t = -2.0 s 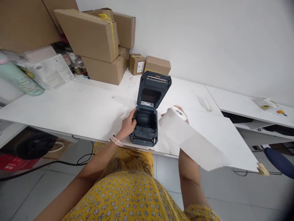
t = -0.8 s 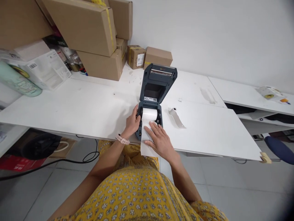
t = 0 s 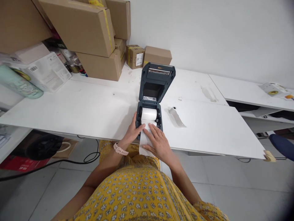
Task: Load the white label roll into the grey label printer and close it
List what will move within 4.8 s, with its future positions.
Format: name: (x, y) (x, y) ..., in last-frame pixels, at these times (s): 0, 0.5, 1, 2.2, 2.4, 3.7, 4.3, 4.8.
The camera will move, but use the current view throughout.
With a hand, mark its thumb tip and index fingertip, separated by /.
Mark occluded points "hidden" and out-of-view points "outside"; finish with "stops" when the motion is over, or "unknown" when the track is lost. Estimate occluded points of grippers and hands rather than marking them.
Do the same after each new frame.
grey label printer: (151, 107) (151, 107) (150, 107) (150, 119) stops
left hand: (144, 123)/(137, 111) (143, 126)/(137, 113) (143, 127)/(137, 113) (138, 147)/(143, 145) (142, 124)/(135, 114) (143, 148)/(140, 148) (147, 151)/(142, 158) (136, 129)/(135, 117)
right hand: (142, 146)/(143, 129) (142, 148)/(143, 131) (178, 67)/(169, 60) (163, 128)/(157, 123) (159, 129)/(166, 118) (159, 130)/(163, 119) (158, 131)/(158, 122) (151, 132)/(150, 127)

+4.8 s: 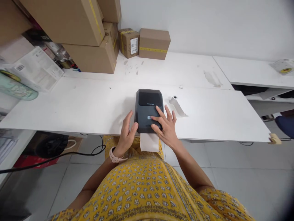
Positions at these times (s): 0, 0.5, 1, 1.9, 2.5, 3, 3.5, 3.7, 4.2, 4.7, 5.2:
grey label printer: (149, 111) (150, 112) (150, 104) (149, 98) stops
large white label roll: (149, 108) (149, 108) (149, 108) (147, 107) (173, 108) (170, 106) stops
thin white paper roll: (173, 100) (173, 100) (173, 100) (173, 100) (173, 100) (173, 100) (185, 93) (180, 102) (143, 114) (144, 114) (146, 114)
left hand: (136, 124)/(133, 111) (134, 125)/(134, 113) (133, 102)/(130, 93) (138, 111)/(139, 105) (137, 111)/(138, 104) (137, 111)/(138, 104) (137, 111)/(138, 104) (137, 111)/(139, 105) (139, 110)/(137, 102) (139, 108)/(137, 100) (144, 112)/(146, 109)
right hand: (151, 126)/(149, 120) (167, 127)/(166, 113) (175, 81)/(177, 62) (145, 114)/(141, 98) (173, 113)/(169, 99) (196, 92)/(192, 91) (183, 92)/(175, 88) (177, 105)/(165, 96) (147, 115)/(142, 109) stops

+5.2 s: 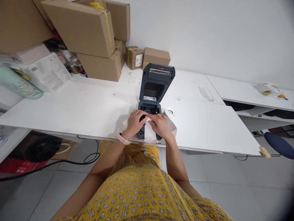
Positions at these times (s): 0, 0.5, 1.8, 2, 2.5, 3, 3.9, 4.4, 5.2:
grey label printer: (151, 105) (151, 105) (152, 118) (151, 117) (152, 118) (152, 118) (154, 113) (153, 107) (153, 107)
left hand: (146, 117)/(148, 115) (146, 117)/(147, 117) (146, 123)/(141, 115) (146, 124)/(143, 116) (154, 141)/(155, 146) (153, 144)/(153, 152) (138, 103)/(137, 96) (142, 116)/(139, 104) (138, 116)/(140, 100)
right hand: (150, 121)/(144, 115) (166, 122)/(163, 116) (159, 126)/(164, 116) (159, 125)/(166, 116) (160, 126)/(164, 117) (157, 129)/(154, 124) (174, 100)/(177, 83) (150, 118)/(145, 116) (151, 118)/(141, 112)

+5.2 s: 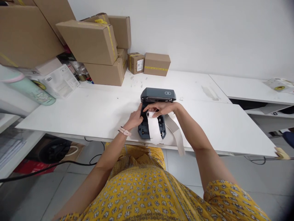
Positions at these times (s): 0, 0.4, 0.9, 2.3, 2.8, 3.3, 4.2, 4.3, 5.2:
large white label roll: (170, 116) (170, 116) (170, 116) (172, 113) (155, 112) (150, 115) stops
thin white paper roll: (152, 114) (155, 99) (182, 101) hidden hidden (175, 111) stops
left hand: (140, 117)/(142, 102) (140, 117)/(141, 101) (141, 117)/(142, 104) (141, 116)/(142, 104) (141, 116)/(141, 104) (140, 116)/(141, 104) (141, 116)/(141, 106) (141, 116)/(141, 107) (146, 125)/(140, 114)
right hand: (152, 118)/(143, 113) (156, 102)/(146, 95) (183, 109)/(173, 99) (173, 119)/(171, 107) (154, 119)/(152, 106) (145, 120)/(145, 110) (144, 143)/(144, 128) stops

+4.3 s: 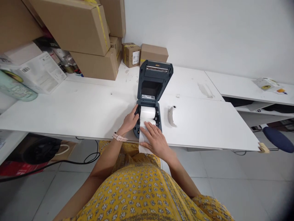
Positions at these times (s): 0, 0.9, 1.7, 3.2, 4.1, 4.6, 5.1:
grey label printer: (149, 104) (149, 104) (150, 104) (150, 117) stops
left hand: (137, 114)/(137, 104) (142, 124)/(136, 112) (142, 125)/(134, 111) (139, 136)/(134, 133) (129, 131)/(129, 134) (131, 122)/(134, 113) (132, 125)/(135, 117)
right hand: (140, 143)/(140, 128) (140, 145)/(140, 128) (186, 57)/(166, 59) (158, 128)/(163, 119) (149, 129)/(149, 124) (166, 131)/(163, 116) (168, 129)/(163, 118)

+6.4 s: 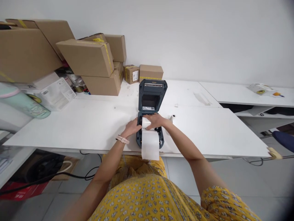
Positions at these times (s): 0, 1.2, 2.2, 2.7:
large white label roll: (148, 122) (165, 119) stops
thin white paper roll: (172, 118) (172, 118) (147, 128) (147, 127)
right hand: (148, 130)/(143, 118) (179, 119)/(174, 111) (147, 130)/(143, 125) (149, 129)/(143, 127)

